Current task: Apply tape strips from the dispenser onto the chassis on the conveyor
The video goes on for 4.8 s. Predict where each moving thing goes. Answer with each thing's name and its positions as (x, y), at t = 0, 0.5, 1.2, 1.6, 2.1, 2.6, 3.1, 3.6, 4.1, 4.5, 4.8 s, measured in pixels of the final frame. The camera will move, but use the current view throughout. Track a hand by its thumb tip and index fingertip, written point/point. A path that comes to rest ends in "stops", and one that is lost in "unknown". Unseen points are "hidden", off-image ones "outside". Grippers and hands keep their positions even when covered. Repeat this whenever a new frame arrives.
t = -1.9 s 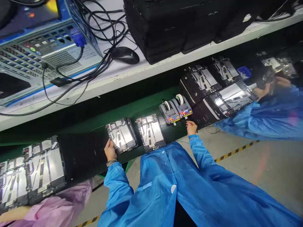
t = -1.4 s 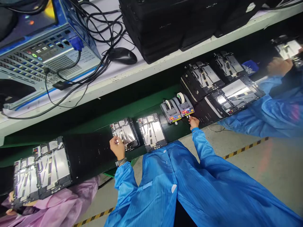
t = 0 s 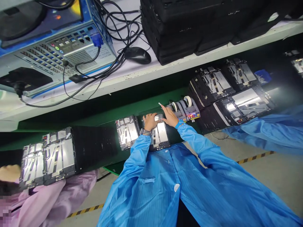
white tape strip: (160, 105) (156, 110) (155, 109) (166, 105) (155, 111) (141, 117) (142, 118) (146, 127) (143, 118) (145, 125) (143, 117)
left hand: (160, 119)/(158, 114) (160, 120)/(158, 114) (161, 119)/(158, 114) (160, 120)/(158, 115) (144, 122)/(142, 118) (147, 125)/(145, 122) (147, 125)/(145, 122) (146, 125)/(142, 121) (147, 124)/(146, 123) stops
right hand: (162, 119)/(161, 105) (163, 119)/(156, 111) (160, 121)/(155, 109) (163, 116)/(166, 105) (155, 123)/(156, 111) (148, 122)/(142, 117) (149, 122)/(142, 118) (149, 130)/(147, 124) (149, 122)/(143, 118) (149, 129)/(147, 122) (149, 123)/(144, 117)

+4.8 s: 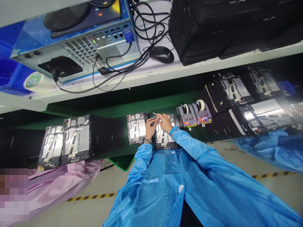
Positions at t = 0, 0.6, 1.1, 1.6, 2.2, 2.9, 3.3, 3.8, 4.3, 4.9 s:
white tape strip: (155, 114) (157, 120) (156, 123) (157, 124) (156, 124) (157, 123) (158, 121) hidden hidden hidden
left hand: (157, 122)/(157, 121) (156, 122)/(154, 120) (156, 123)/(154, 117) (156, 123)/(156, 119) (156, 123)/(157, 120) (157, 123)/(157, 120) (157, 121)/(157, 120) (156, 131)/(154, 128) (157, 136)/(155, 131) (157, 136)/(155, 131)
right hand: (160, 121)/(156, 115) (159, 126)/(158, 118) (161, 126)/(158, 122) (162, 123)/(159, 122) (164, 122)/(159, 122) (162, 127)/(158, 121) (166, 124)/(162, 120) (178, 137)/(177, 133) (191, 129)/(192, 130) (191, 128)/(190, 129)

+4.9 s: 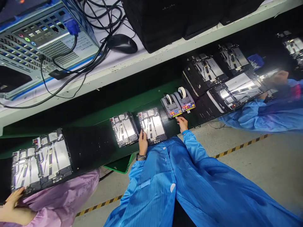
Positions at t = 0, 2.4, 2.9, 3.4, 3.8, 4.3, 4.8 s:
white tape strip: (177, 118) (177, 121) (178, 119) (157, 124) (140, 123) stops
right hand: (177, 117)/(177, 118) (177, 118)/(178, 118) (179, 118)/(182, 119) (161, 124)/(163, 124) (143, 124)/(146, 123) stops

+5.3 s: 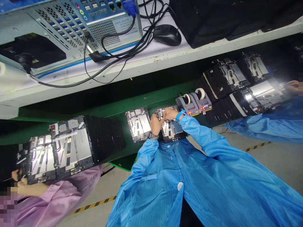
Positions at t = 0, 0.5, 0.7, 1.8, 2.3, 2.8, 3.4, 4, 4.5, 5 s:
silver and black tablet chassis: (170, 124) (170, 124) (170, 124) (170, 124) (170, 124) (170, 124) (170, 123) (161, 120) (138, 124) (137, 124)
white tape strip: (162, 118) (166, 117) (166, 116) (169, 117) (169, 117) (166, 116) hidden hidden hidden hidden
left hand: (161, 119)/(158, 117) (160, 118)/(158, 118) (160, 118)/(159, 118) (172, 119)/(161, 109) (173, 119)/(161, 109) (163, 118)/(152, 112) (165, 127)/(159, 122) (153, 126)/(147, 121) (133, 126)/(130, 123) (129, 129)/(125, 127)
right hand: (165, 121)/(165, 120) (172, 117)/(173, 118) (172, 117)/(174, 118) (173, 116)/(174, 118) (173, 117)/(173, 117) (168, 117)/(175, 113) (176, 127)/(180, 120) (168, 124)/(171, 117) (147, 128)/(148, 123) (193, 116)/(193, 118)

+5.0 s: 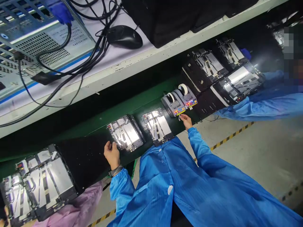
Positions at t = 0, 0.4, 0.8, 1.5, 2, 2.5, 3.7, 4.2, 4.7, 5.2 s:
white tape strip: (179, 118) (182, 116) (149, 121) (148, 122) (150, 121) (152, 121) (152, 121) (152, 120) hidden hidden
left hand: (115, 142)/(111, 141) (140, 133)/(139, 130) (145, 127)/(145, 123) (147, 124)/(145, 122) (147, 125)/(145, 122) (147, 125)/(146, 123) (148, 125)/(145, 123) (148, 124)/(145, 124) (151, 122)/(146, 120) (152, 121)/(145, 120)
right hand: (180, 115)/(181, 116) (180, 116)/(181, 119) (151, 123)/(152, 124) (152, 122)/(152, 124) (154, 121)/(156, 121) unknown

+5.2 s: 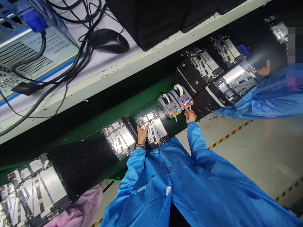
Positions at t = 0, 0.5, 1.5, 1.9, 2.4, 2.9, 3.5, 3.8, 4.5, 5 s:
white tape strip: (188, 110) (183, 111) (151, 103) (149, 107) (151, 100) (157, 104) (152, 105) (136, 117) (136, 118) (140, 127)
left hand: (148, 124)/(141, 122) (159, 115)/(148, 108) (156, 116)/(150, 113) (156, 116)/(150, 113) (156, 115)/(150, 113) (155, 116)/(150, 112) (137, 128)/(134, 124) (142, 126)/(138, 122) (142, 123)/(140, 121) (143, 123)/(137, 120)
right hand: (187, 109)/(190, 110) (183, 113)/(189, 109) (158, 112)/(153, 104) (157, 116)/(151, 107) (156, 116)/(153, 100) (156, 119)/(158, 105) (154, 117)/(153, 104) (145, 122)/(139, 116) (146, 121)/(139, 117) (148, 127)/(145, 123)

